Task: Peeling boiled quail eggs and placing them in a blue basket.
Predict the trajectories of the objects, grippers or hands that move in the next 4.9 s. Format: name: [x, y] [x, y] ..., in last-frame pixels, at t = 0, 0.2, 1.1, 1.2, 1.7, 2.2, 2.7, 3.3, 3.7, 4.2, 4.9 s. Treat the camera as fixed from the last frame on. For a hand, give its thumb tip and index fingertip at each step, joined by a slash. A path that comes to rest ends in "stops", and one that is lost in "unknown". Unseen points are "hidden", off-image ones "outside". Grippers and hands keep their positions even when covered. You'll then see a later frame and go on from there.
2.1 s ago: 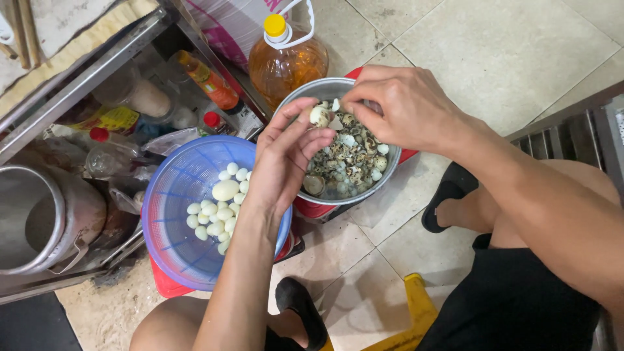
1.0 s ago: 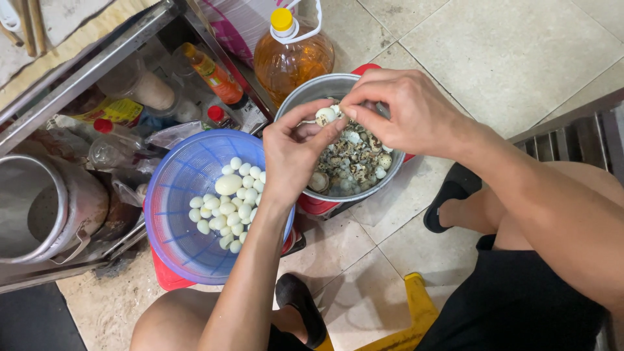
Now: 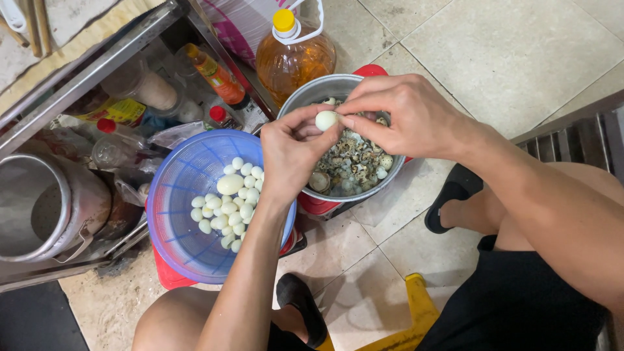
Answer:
quail egg: [327, 121] [326, 120] [312, 116] [312, 116] [324, 119] [328, 120] [325, 116] [298, 140] hidden hidden hidden
quail egg: hidden hidden hidden hidden hidden hidden hidden hidden hidden [358, 126] [325, 121]
left hand: [337, 127]/[332, 107] [339, 128]/[334, 103] [327, 119]/[320, 101] [326, 119]/[322, 103] [317, 108]/[327, 101] [320, 118]/[328, 104] [316, 112]/[323, 97] [312, 138]/[308, 129] [251, 191]/[241, 184] [331, 130]/[329, 124] [310, 118]/[325, 108]
right hand: [351, 125]/[344, 111] [354, 117]/[348, 107] [350, 117]/[345, 104] [348, 120]/[342, 108] [341, 126]/[339, 109] [347, 119]/[345, 109] [350, 109]/[348, 100] [372, 137]/[364, 135] [381, 139]/[378, 136] [358, 143]/[355, 120] [327, 130]/[322, 108]

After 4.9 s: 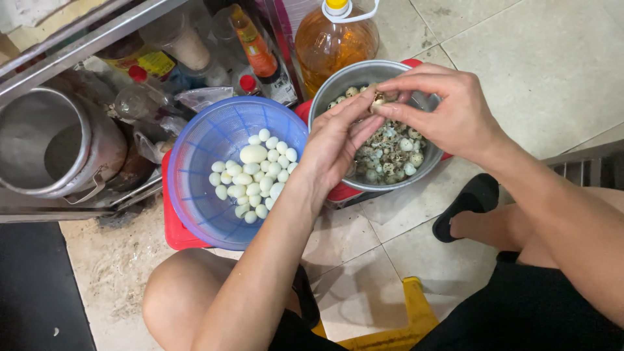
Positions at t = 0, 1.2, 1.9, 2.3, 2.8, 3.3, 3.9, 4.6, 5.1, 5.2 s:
quail egg: [378, 101] [374, 105] [371, 109] [375, 109] [377, 106] [379, 109] [380, 104] [381, 109] [367, 111] [366, 107]
left hand: [361, 96]/[376, 89] [363, 90]/[373, 90] [363, 91]/[372, 98] [365, 98]/[377, 93] [366, 102]/[371, 93] [368, 111]/[376, 95] [363, 106]/[370, 91] [363, 111]/[370, 94] [370, 115]/[377, 93] [371, 117]/[371, 94]
right hand: [383, 109]/[382, 86] [388, 101]/[387, 94] [394, 109]/[393, 100] [407, 97]/[404, 90] [397, 112]/[396, 103] [409, 103]/[404, 95] [402, 110]/[397, 100] [409, 104]/[404, 99] [406, 115]/[406, 108] [404, 114]/[403, 104]

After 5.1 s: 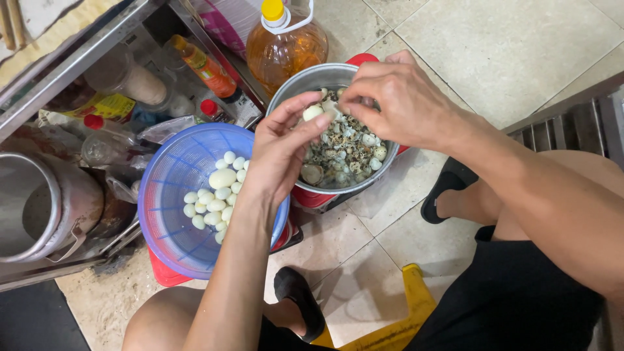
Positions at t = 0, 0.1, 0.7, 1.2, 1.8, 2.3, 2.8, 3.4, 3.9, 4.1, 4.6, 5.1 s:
quail egg: [313, 114] [312, 111] [318, 116] [317, 117] [308, 111] [301, 112] [297, 133] [264, 146] hidden hidden hidden hidden
left hand: [315, 118]/[320, 95] [318, 120]/[315, 97] [330, 121]/[325, 103] [333, 126]/[328, 102] [314, 112]/[310, 89] [306, 113]/[307, 100] [291, 114]/[308, 109] [268, 147]/[271, 137] [254, 168]/[235, 167] [281, 149]/[262, 142] [305, 140]/[295, 132] [312, 116]/[327, 117]
right hand: [350, 112]/[349, 105] [349, 111]/[346, 101] [341, 119]/[335, 110] [341, 116]/[339, 111] [347, 94]/[349, 89] [357, 82]/[358, 76] [360, 117]/[360, 107] [359, 154]/[347, 156] [353, 145]/[357, 148] [358, 147]/[357, 149] [346, 169]/[333, 153] [331, 137]/[329, 114]

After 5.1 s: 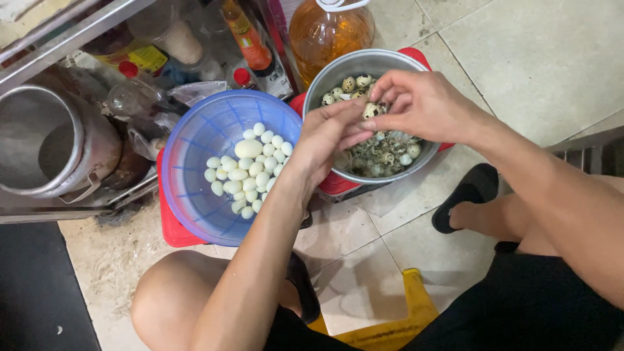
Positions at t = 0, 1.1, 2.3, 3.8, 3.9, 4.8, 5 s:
quail egg: [371, 111] [367, 99] [368, 106] [372, 105] stops
left hand: [356, 101]/[369, 106] [351, 89]/[365, 85] [353, 94]/[368, 89] [356, 103]/[362, 89] [355, 104]/[362, 91] [354, 108]/[361, 97] [358, 111]/[366, 95]
right hand: [372, 126]/[374, 103] [381, 93]/[380, 86] [397, 91]/[395, 84] [394, 107]/[388, 95] [392, 108]/[386, 97] [396, 104]/[394, 99] [400, 98]/[396, 92]

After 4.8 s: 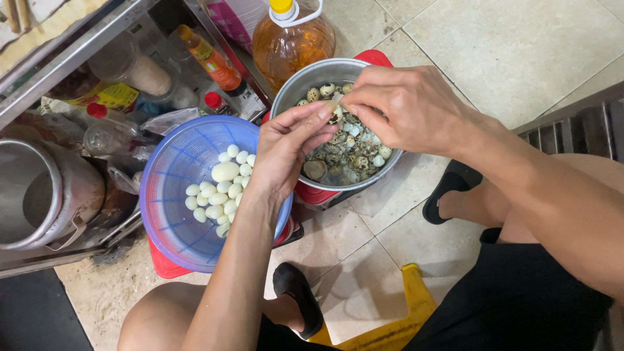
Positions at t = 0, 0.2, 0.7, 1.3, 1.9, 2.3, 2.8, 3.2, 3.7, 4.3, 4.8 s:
quail egg: [334, 114] [336, 114] [331, 115] [334, 116] [334, 119] [327, 118] [325, 113] [324, 115] [323, 109] [311, 103] [310, 108]
left hand: [318, 116]/[324, 105] [321, 119]/[328, 102] [316, 114]/[321, 100] [318, 116]/[324, 104] [321, 115]/[331, 103] [316, 119]/[324, 96] [336, 124]/[328, 99] [337, 122]/[331, 104] [334, 123]/[330, 95] [316, 106]/[311, 85] [315, 112]/[310, 88]
right hand: [354, 109]/[352, 103] [357, 102]/[352, 96] [349, 116]/[344, 103] [353, 113]/[350, 106] [354, 109]/[347, 101] [360, 90]/[359, 85] [346, 118]/[342, 106] [345, 119]/[339, 109] [352, 105]/[348, 97] [350, 100]/[349, 93] [357, 89]/[356, 83]

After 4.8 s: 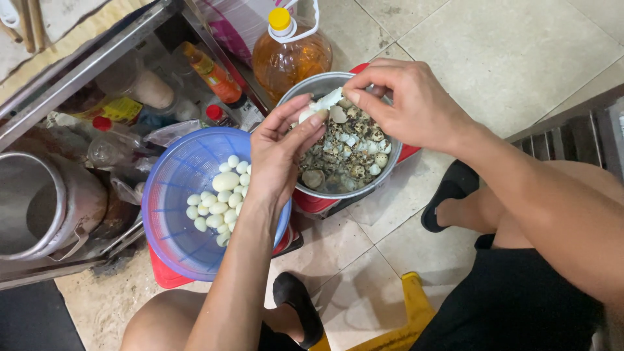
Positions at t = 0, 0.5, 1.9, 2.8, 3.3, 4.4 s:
quail egg: [308, 117] [312, 118] [316, 114] [344, 147] hidden hidden
quail egg: hidden hidden hidden hidden [354, 113] [328, 110]
left hand: [313, 121]/[308, 97] [304, 114]/[308, 95] [303, 110]/[310, 91] [353, 151]/[350, 142] [228, 165]/[215, 152] [311, 99]/[329, 103]
right hand: [353, 98]/[352, 93] [354, 93]/[351, 85] [344, 112]/[343, 103] [367, 118]/[356, 115] [356, 121]/[352, 110] [343, 101]/[338, 96]

